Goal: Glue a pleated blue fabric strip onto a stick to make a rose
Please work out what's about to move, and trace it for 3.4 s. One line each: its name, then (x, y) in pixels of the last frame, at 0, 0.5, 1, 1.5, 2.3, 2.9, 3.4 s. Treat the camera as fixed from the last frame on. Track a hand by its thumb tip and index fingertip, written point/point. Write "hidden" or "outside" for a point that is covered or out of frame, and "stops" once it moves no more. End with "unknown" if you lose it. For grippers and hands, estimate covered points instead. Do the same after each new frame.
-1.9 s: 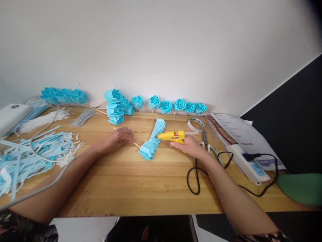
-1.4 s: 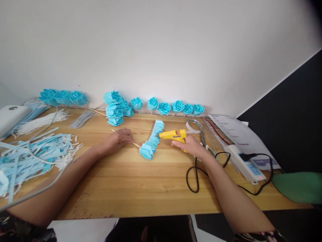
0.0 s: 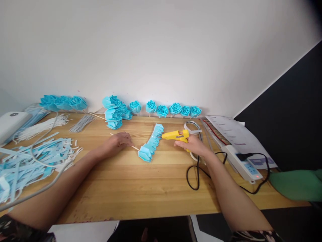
yellow hot glue gun: (178, 135) (180, 130) (181, 129) (179, 130) (173, 137) stops
right hand: (174, 143)/(174, 145) (176, 136)/(175, 140) (177, 135)/(175, 138) (175, 136)/(173, 140) (169, 144)/(171, 148) stops

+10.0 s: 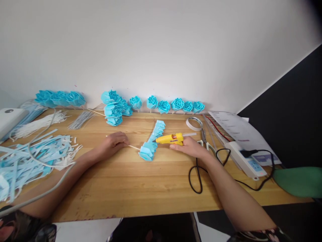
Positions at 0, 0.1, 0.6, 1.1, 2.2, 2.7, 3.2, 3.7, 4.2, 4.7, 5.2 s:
yellow hot glue gun: (172, 139) (170, 140) (173, 136) (176, 131) (176, 131) (173, 134) (177, 130) (178, 130) (175, 133) (172, 138) (172, 140)
right hand: (170, 146)/(168, 144) (169, 147)/(167, 144) (171, 143)/(171, 144) (172, 139)/(172, 141) (173, 137)/(173, 137) (170, 139)/(174, 141) (174, 136)/(175, 134) (174, 137)/(176, 138) (173, 139)/(175, 141) (170, 143)/(170, 142) (169, 146)/(169, 144)

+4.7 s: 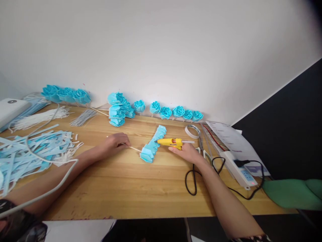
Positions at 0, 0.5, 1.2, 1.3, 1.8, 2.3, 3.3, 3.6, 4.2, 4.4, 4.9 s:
right hand: (170, 148)/(170, 146) (169, 150)/(168, 149) (168, 153)/(166, 150) (167, 153)/(164, 150) (168, 153)/(166, 150) (173, 150)/(172, 152) (171, 150)/(173, 154) (171, 149)/(172, 153) (170, 152)/(169, 148) (170, 152)/(168, 148) (165, 152)/(164, 149)

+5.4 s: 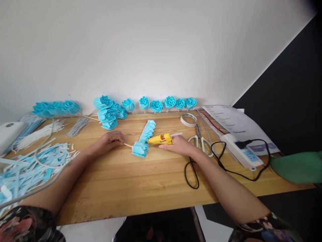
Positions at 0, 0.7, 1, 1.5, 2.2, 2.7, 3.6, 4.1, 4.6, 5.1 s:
yellow hot glue gun: (162, 139) (165, 135) (167, 131) (163, 136) (158, 139) (162, 136) (163, 134) (160, 136) (164, 132) (161, 136)
right hand: (159, 147)/(159, 143) (162, 142)/(160, 140) (164, 138)/(165, 141) (160, 142)/(159, 139) (155, 145)/(157, 143) (158, 143)/(159, 141) (160, 140)/(162, 140) (157, 142)/(161, 142) (160, 138)/(164, 141) (159, 142)/(161, 141)

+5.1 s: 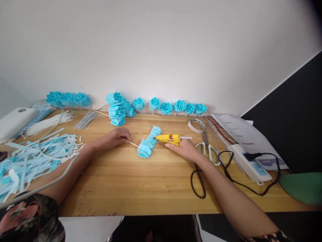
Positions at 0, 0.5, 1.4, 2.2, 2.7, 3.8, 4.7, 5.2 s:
yellow hot glue gun: (169, 138) (173, 135) (170, 137) (170, 137) (170, 140) (175, 135) (179, 131) (176, 133)
right hand: (166, 144)/(168, 144) (169, 141)/(169, 141) (166, 142)/(169, 143) (167, 143)/(169, 143) (167, 145)/(169, 145) (172, 141)/(174, 146) (175, 135)/(173, 139) (171, 137)/(171, 142)

